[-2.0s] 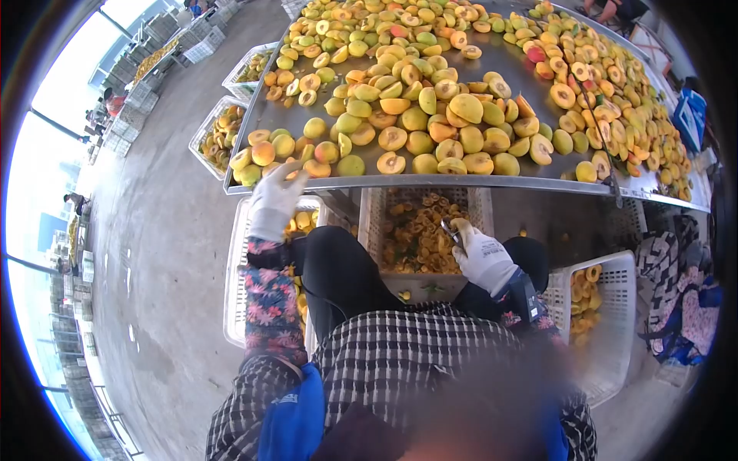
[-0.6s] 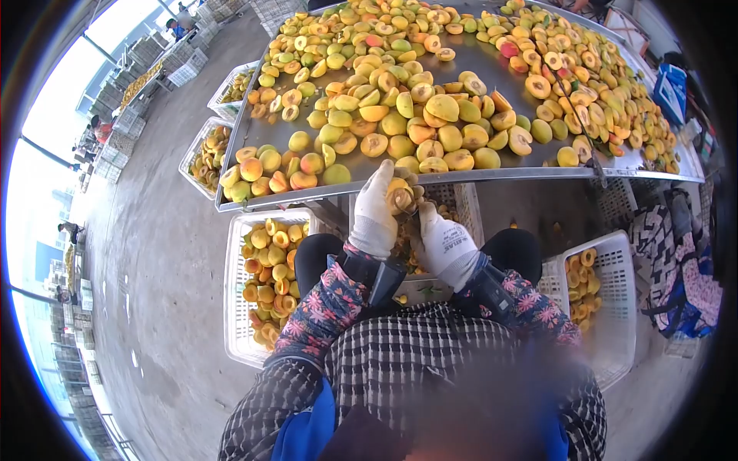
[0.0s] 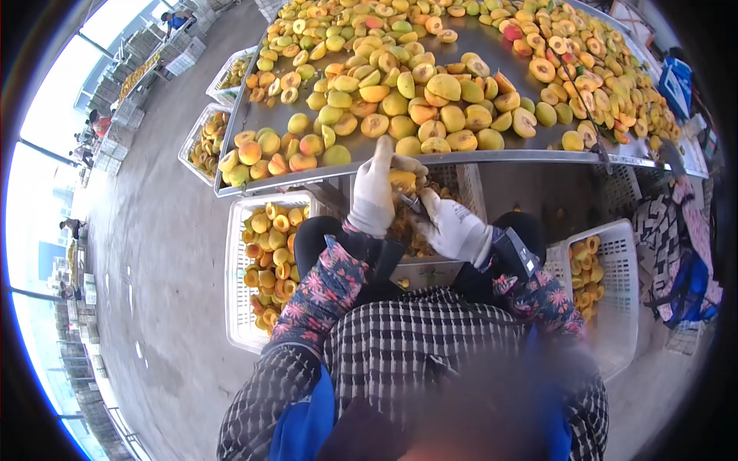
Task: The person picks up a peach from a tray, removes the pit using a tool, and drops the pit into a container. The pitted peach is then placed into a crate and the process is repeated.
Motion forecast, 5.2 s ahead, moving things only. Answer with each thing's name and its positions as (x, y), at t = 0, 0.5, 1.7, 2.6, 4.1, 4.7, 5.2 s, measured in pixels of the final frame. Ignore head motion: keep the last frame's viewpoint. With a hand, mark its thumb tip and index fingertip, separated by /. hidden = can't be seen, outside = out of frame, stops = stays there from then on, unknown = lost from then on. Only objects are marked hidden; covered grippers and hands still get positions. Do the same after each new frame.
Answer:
metal pitting tool: (413, 205) (416, 199) (446, 212) (403, 164) (418, 193) (443, 201) (447, 213)
yellow-green peach half: (337, 156) (337, 156) (337, 156) (374, 152) (411, 176) (347, 171) hidden
left hand: (382, 142)/(414, 167) (388, 139)/(408, 165) (295, 157)/(290, 158) (339, 128)/(367, 126) (398, 140)/(419, 157) (340, 145)/(354, 154) (326, 139)/(326, 119)
right hand: (415, 220)/(417, 205) (415, 212)/(409, 219) (450, 221)/(450, 197) (405, 189)/(413, 168) (420, 203)/(412, 215) (445, 222)/(441, 219) (452, 223)/(447, 204)

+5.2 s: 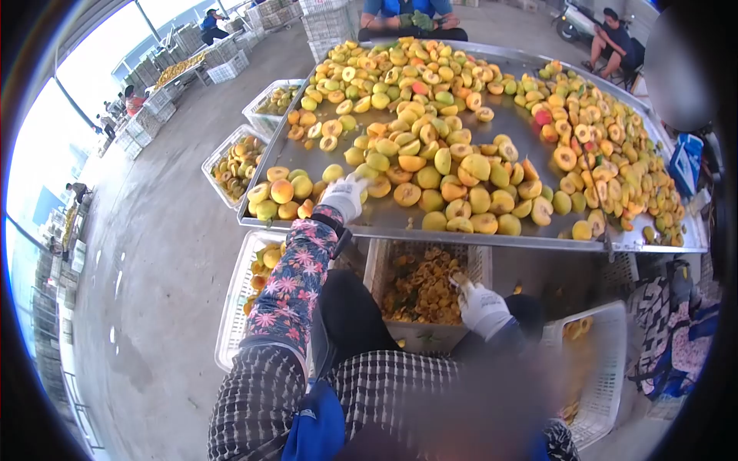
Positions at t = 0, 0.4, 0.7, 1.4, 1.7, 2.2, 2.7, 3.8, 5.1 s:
metal pitting tool: (460, 288) (456, 285) (453, 244) (449, 249) (442, 254) (438, 246) (423, 299) (443, 286) (439, 244)
yellow-green peach half: (360, 194) (364, 176) (424, 210) (442, 230) (439, 233) (428, 223) (424, 288) hidden hidden
yellow peach half: (406, 195) (406, 195) (406, 195) (406, 195) (406, 195) (406, 195) (406, 195) (406, 195) (435, 232)
left hand: (360, 198)/(364, 179) (371, 190)/(358, 172) (417, 197)/(422, 187) (412, 209)/(439, 208) (414, 213)/(438, 218) (408, 195)/(434, 216) (400, 233)/(432, 263) (383, 193)/(376, 190) (405, 210)/(432, 209)
right hand: (463, 298)/(461, 280) (458, 298)/(463, 275) (451, 266)/(458, 244) (446, 264)/(452, 250) (440, 267)/(447, 257) (438, 256)/(438, 242) (423, 313)/(415, 314) (447, 301)/(445, 277) (439, 264)/(448, 249)

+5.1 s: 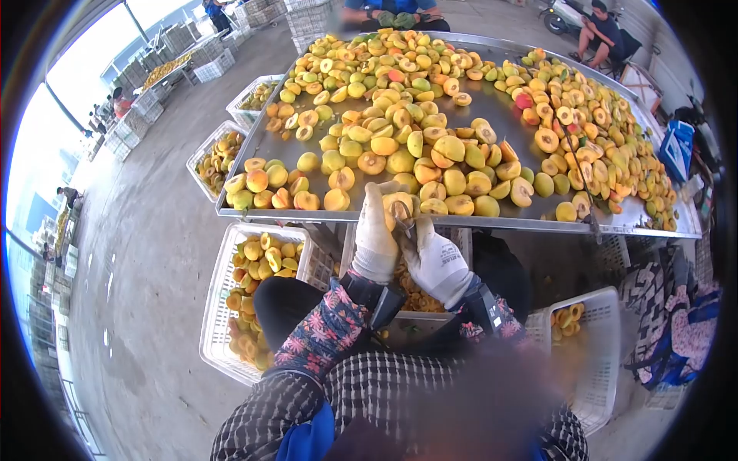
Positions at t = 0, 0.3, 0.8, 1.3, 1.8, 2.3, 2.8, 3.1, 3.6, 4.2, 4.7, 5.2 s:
metal pitting tool: (406, 222) (415, 237) (414, 250) (435, 263) (427, 277) (423, 264) (430, 223) (429, 234) (422, 247) (424, 246) (422, 257) (432, 252)
yellow peach half: (398, 209) (403, 220) (411, 232) (400, 222) hidden hidden hidden hidden hidden hidden hidden hidden
yellow peach half: (341, 179) (341, 179) (341, 179) (341, 179) (341, 179) (348, 158) (416, 214) (413, 223) (411, 232) (409, 231) (415, 238) (426, 235)
left hand: (365, 187)/(396, 187) (365, 187)/(407, 196) (400, 189)/(420, 221) (391, 188)/(408, 207) (332, 173)/(321, 171) (352, 159)/(346, 149) (398, 195)/(416, 186) (392, 187)/(424, 197) (395, 198)/(415, 210) (391, 199)/(407, 208) (410, 205)/(423, 218) (418, 205)/(433, 214)
right hand: (407, 244)/(415, 227) (415, 254)/(421, 238) (412, 264)/(409, 265) (445, 264)/(433, 277) (432, 288)/(432, 268) (425, 277)/(427, 259) (429, 243)/(440, 223) (431, 250)/(441, 237) (426, 263)/(433, 245) (423, 262)/(432, 242) (422, 275)/(427, 255) (433, 262)/(426, 269)

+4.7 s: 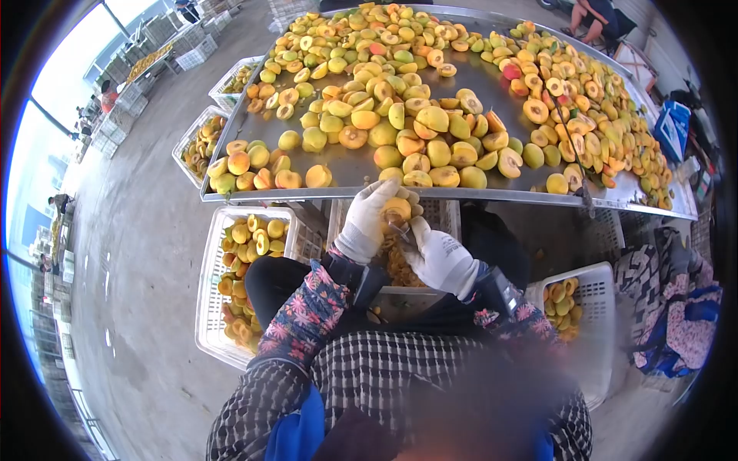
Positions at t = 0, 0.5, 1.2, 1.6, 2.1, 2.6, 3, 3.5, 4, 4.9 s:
metal pitting tool: (404, 232) (414, 225) (420, 246) (405, 256) (400, 259) (398, 205) (408, 208) (406, 209) (407, 218) (406, 229)
yellow peach half: (353, 137) (353, 137) (353, 137) (353, 137) (357, 152) (384, 190) (395, 195) (396, 196) (397, 201) (394, 211)
left hand: (388, 178)/(403, 191) (398, 177)/(414, 187) (332, 173)/(331, 173) (323, 142)/(318, 135) (366, 154)/(349, 135) (357, 165)/(380, 160) (374, 172)/(391, 168) (376, 177)/(394, 171) (382, 176)/(391, 172) (372, 171)/(406, 196)
right hand: (404, 250)/(409, 229) (416, 237)/(408, 244) (420, 265)/(423, 254) (410, 270)/(411, 245) (406, 273)/(406, 249) (403, 222)/(408, 200) (404, 226)/(414, 214) (411, 230)/(418, 208) (409, 229)/(419, 213) (404, 243)/(411, 239)

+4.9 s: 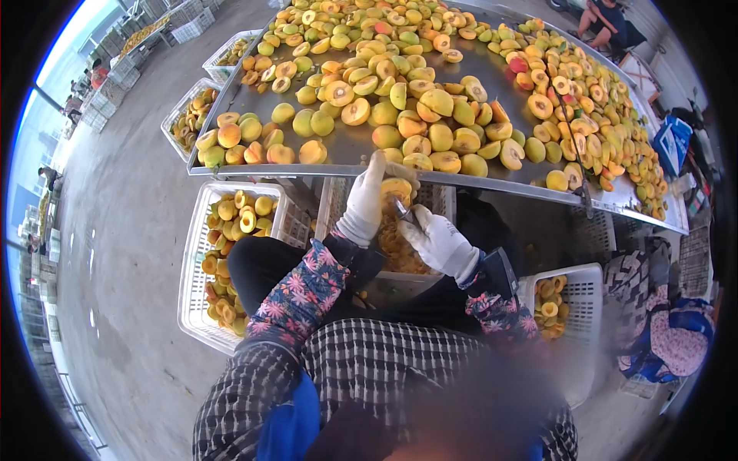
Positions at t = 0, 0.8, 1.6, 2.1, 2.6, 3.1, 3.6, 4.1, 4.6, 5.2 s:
metal pitting tool: (405, 213) (413, 228) (406, 239) (398, 194) (395, 199) (395, 209) (407, 218) (413, 214) (418, 240) (405, 243)
yellow peach half: hidden hidden (323, 111) (346, 152) (381, 183) (384, 192) (397, 196) (411, 189) (332, 176) hidden
left hand: (375, 149)/(408, 178) (381, 153)/(407, 169) (332, 124)/(330, 111) (326, 125)/(353, 123) (367, 158)/(387, 152) (376, 149)/(390, 171) (410, 165)/(418, 189) (398, 149)/(423, 155) (327, 143)/(337, 149) (316, 123)/(303, 110)
right hand: (403, 228)/(409, 223) (423, 226)/(408, 241) (414, 254)/(411, 227) (399, 215)/(404, 191) (403, 214)/(409, 194) (398, 231)/(404, 206) (402, 236)/(410, 211) (413, 219)/(403, 225) (422, 257)/(426, 235) (409, 256)/(413, 234)

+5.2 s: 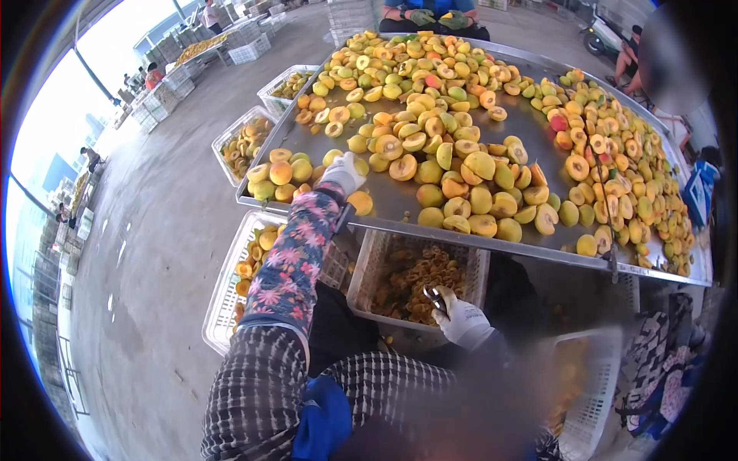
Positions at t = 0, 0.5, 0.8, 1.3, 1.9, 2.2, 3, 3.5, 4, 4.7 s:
metal pitting tool: (436, 300) (427, 243) (433, 251) (437, 264) (434, 285) (440, 280) (439, 290) (431, 288) (418, 241) (427, 275)
yellow-green peach half: (357, 167) (411, 230) (427, 239) (427, 241) (439, 264) (440, 266) hidden hidden hidden hidden
yellow peach half: (357, 168) (357, 168) (357, 168) (357, 168) (357, 168) (357, 168) (357, 168) (360, 160) (409, 225) (422, 257)
left hand: (365, 174)/(354, 160) (396, 205)/(424, 208) (413, 220)/(434, 216) (391, 219)/(427, 219) (449, 233)/(454, 263) (444, 229)/(457, 255) (295, 183)/(277, 169) (367, 156)/(366, 150) (386, 203)/(408, 200) (417, 224)/(433, 244)
right hand: (438, 312)/(444, 291) (424, 265)/(435, 247) (429, 271)/(441, 260) (433, 277)/(442, 266) (427, 299)/(434, 291) (443, 288)/(433, 293) (436, 303)/(445, 300) (428, 301)/(436, 296) (417, 261)/(430, 237) (426, 287)/(434, 273)

